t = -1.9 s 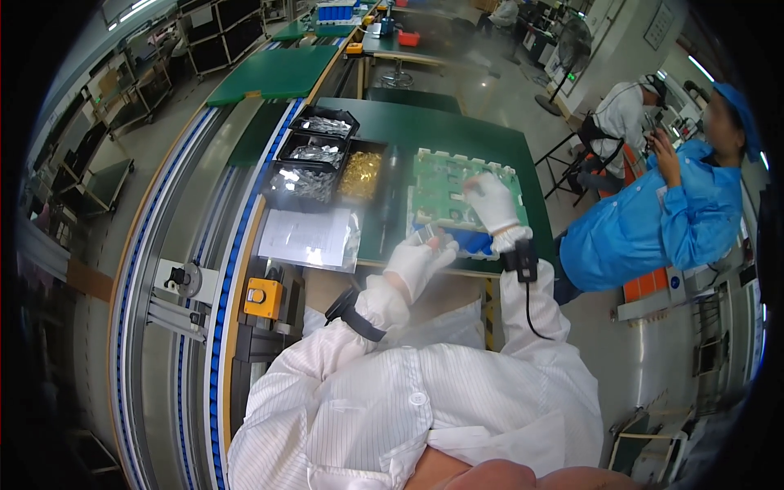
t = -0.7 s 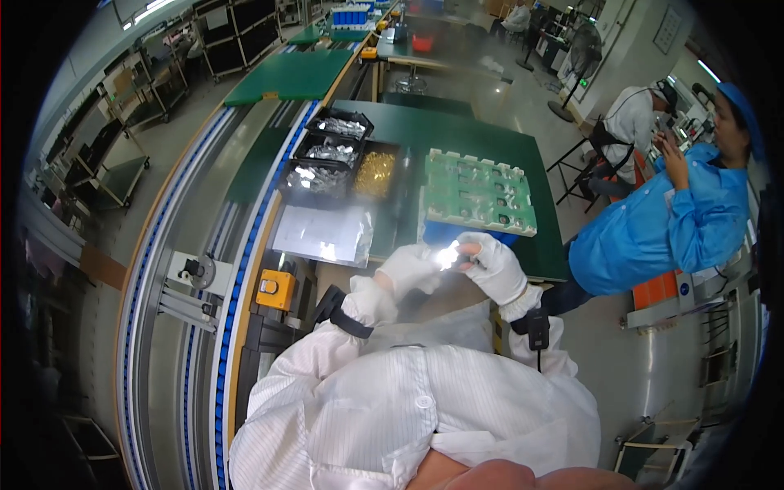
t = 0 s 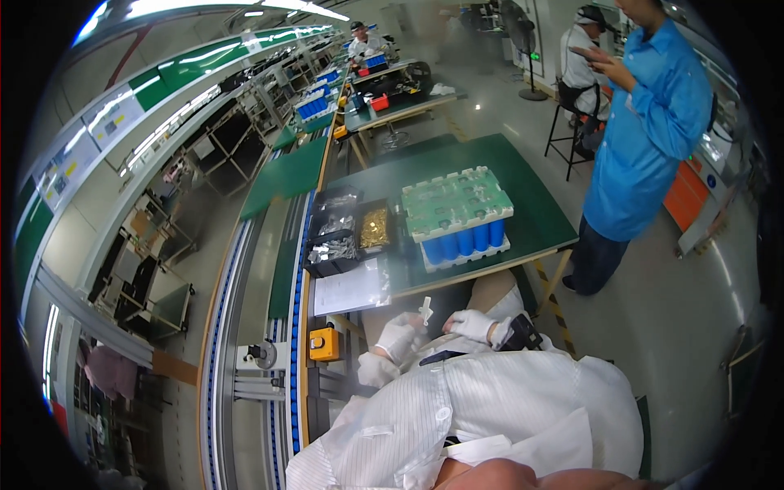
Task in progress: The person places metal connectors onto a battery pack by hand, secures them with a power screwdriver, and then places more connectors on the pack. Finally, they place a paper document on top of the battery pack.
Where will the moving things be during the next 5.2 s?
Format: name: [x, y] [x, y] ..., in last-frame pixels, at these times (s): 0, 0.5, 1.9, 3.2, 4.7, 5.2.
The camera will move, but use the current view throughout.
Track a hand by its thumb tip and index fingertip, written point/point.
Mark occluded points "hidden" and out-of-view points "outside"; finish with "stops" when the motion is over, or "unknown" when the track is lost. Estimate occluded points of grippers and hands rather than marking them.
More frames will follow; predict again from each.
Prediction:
silver metal connector: [426, 310] [410, 326] [409, 325] [438, 305] [443, 211] [443, 211]
silver metal connector: hidden hidden hidden hidden [446, 249] [446, 233]
left hand: [419, 317]/[420, 320] [408, 333]/[407, 331] [408, 333]/[407, 332] [428, 303]/[431, 307] [440, 257]/[442, 255] [444, 247]/[445, 251]
right hand: [448, 327]/[447, 328] [469, 317]/[467, 319] [471, 317]/[470, 319] [453, 300]/[454, 297] [460, 213]/[460, 209] [458, 239]/[458, 228]

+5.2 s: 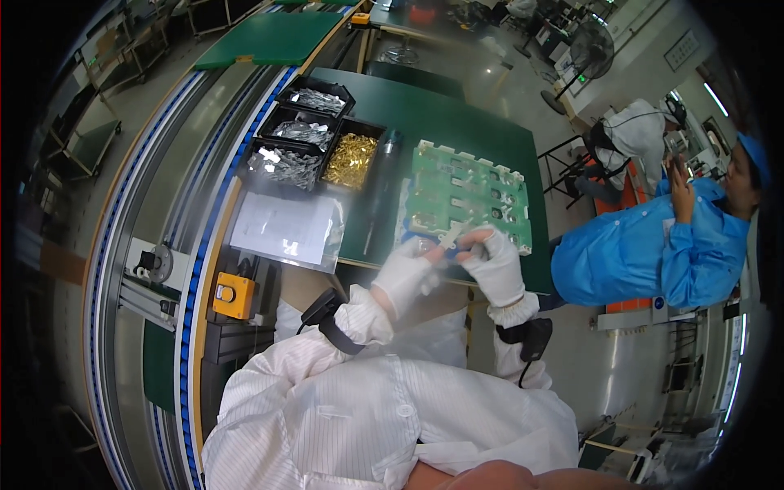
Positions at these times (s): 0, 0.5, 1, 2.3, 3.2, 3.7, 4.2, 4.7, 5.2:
silver metal connector: [451, 235] [502, 204] [506, 186] hidden hidden hidden hidden hidden hidden
silver metal connector: hidden hidden [441, 248] [493, 239] [508, 187] hidden hidden hidden hidden
left hand: [439, 250]/[436, 254] [456, 247]/[461, 253] [453, 255]/[459, 247] [459, 263]/[461, 262] [287, 153]/[281, 150] [301, 161]/[292, 155] stops
right hand: [461, 251]/[469, 241] [499, 212]/[503, 209] [506, 189]/[509, 185] [497, 244]/[496, 239] [510, 183]/[513, 181] [362, 109]/[362, 107] [348, 114]/[351, 111] [338, 103]/[343, 101] [336, 111]/[341, 112]

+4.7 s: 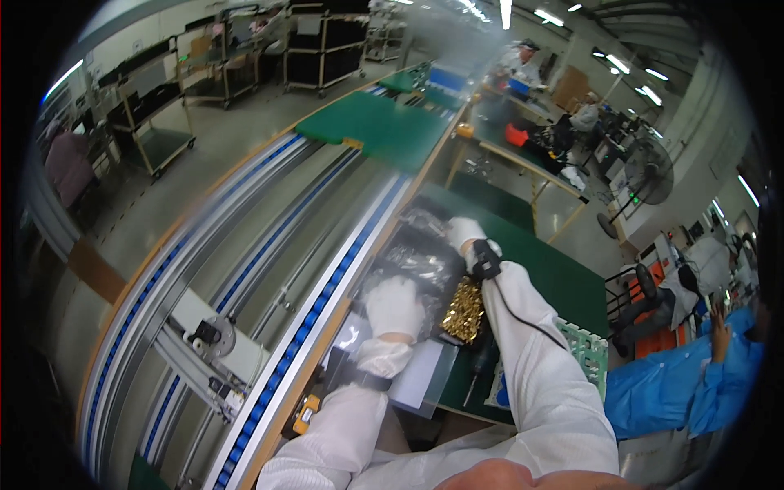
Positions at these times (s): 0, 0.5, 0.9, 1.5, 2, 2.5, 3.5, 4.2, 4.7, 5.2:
silver metal connector: hidden hidden hidden hidden hidden [419, 275] [405, 279] [400, 283] [406, 285] [520, 228]
left hand: [411, 301]/[407, 293] [408, 304]/[404, 294] [410, 304]/[405, 292] [392, 272]/[387, 264] [400, 273]/[396, 274] [390, 275]/[385, 272] [408, 290]/[406, 281] [403, 288]/[397, 282] [412, 293]/[406, 283] [406, 292]/[405, 291]
right hand: [438, 233]/[442, 231] [435, 241]/[438, 242] [439, 237]/[442, 239] [408, 273]/[406, 267] [444, 279]/[442, 273] [429, 280]/[428, 276] [425, 290]/[424, 284] [427, 291]/[424, 285] [427, 296]/[425, 289] [519, 236]/[520, 234]

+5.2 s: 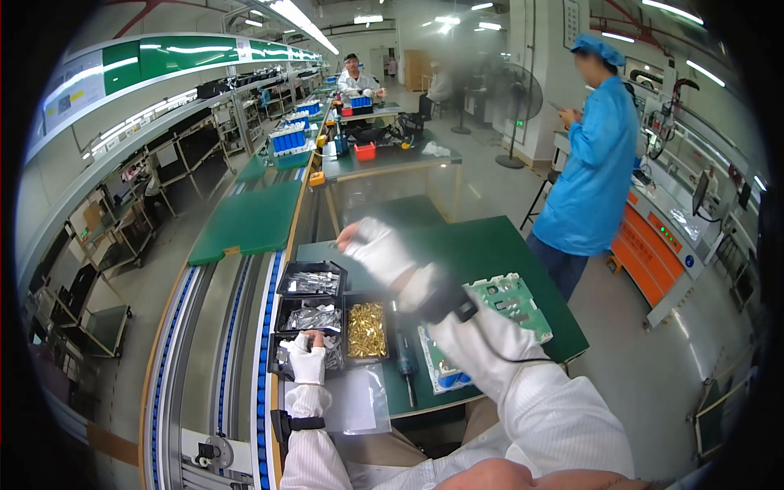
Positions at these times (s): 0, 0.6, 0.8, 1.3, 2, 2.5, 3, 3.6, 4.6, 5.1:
paper document in clear plastic sleeve: [352, 399] [352, 399] [352, 399] [352, 399] [352, 399] [352, 399] [352, 399] [352, 399] [352, 399] [320, 402]
silver metal connector: [337, 244] [499, 272] [496, 280] hidden hidden hidden hidden hidden hidden hidden
left hand: [317, 336]/[317, 336] [320, 332]/[318, 330] [328, 336]/[325, 333] [372, 356]/[369, 352] [423, 399]/[419, 388] [370, 420]/[367, 414] [365, 421]/[363, 417] [352, 431]/[354, 428] [339, 422]/[339, 413] [330, 416]/[331, 407]
right hand: [339, 250]/[341, 248] [508, 270]/[505, 269] [504, 282]/[501, 280] [485, 335]/[477, 326] [523, 326]/[522, 322] [520, 330]/[520, 326] [522, 325]/[520, 322] [516, 328]/[514, 314] [495, 393]/[490, 390] [452, 451]/[447, 447]

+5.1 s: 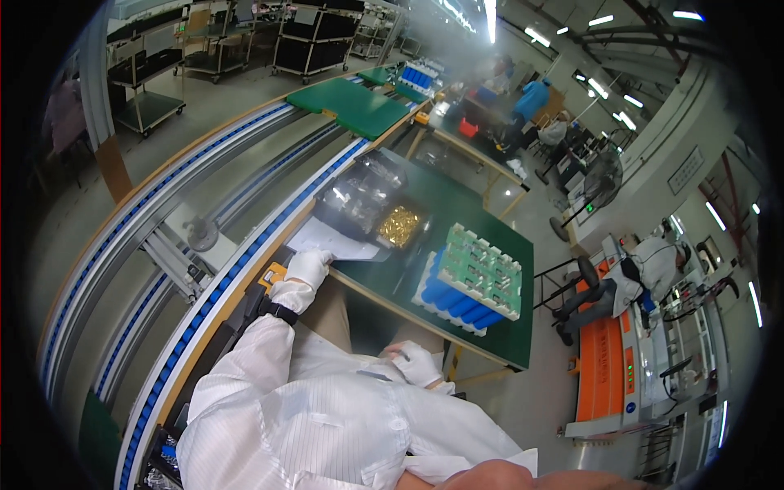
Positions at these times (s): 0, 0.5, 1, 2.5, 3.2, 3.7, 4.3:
paper document in clear plastic sleeve: [334, 244] [333, 247] [382, 316] [497, 270] stops
left hand: [325, 265]/[330, 260] [325, 262]/[329, 260] [369, 326]/[376, 320] [325, 397]/[332, 384] [333, 389]/[335, 382] [329, 396]/[334, 377] [331, 380]/[327, 370]
right hand: [391, 356]/[389, 352] [396, 351]/[392, 348] [430, 328]/[412, 326] [419, 404]/[407, 403] [420, 411]/[414, 405] [423, 421]/[422, 410] [406, 404]/[403, 403]

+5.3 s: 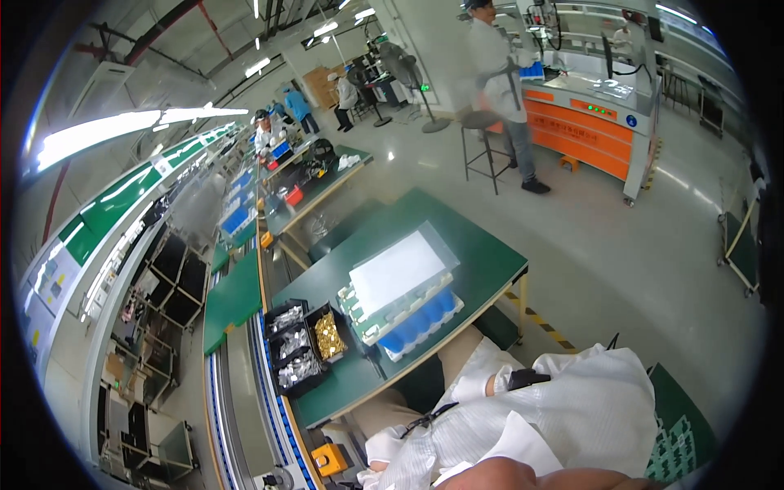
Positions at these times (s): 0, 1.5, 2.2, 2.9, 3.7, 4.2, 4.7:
left hand: [413, 434]/[405, 434] [416, 402]/[398, 397] [422, 384]/[402, 368] stops
right hand: [457, 404]/[457, 401] [431, 383]/[431, 380] stops

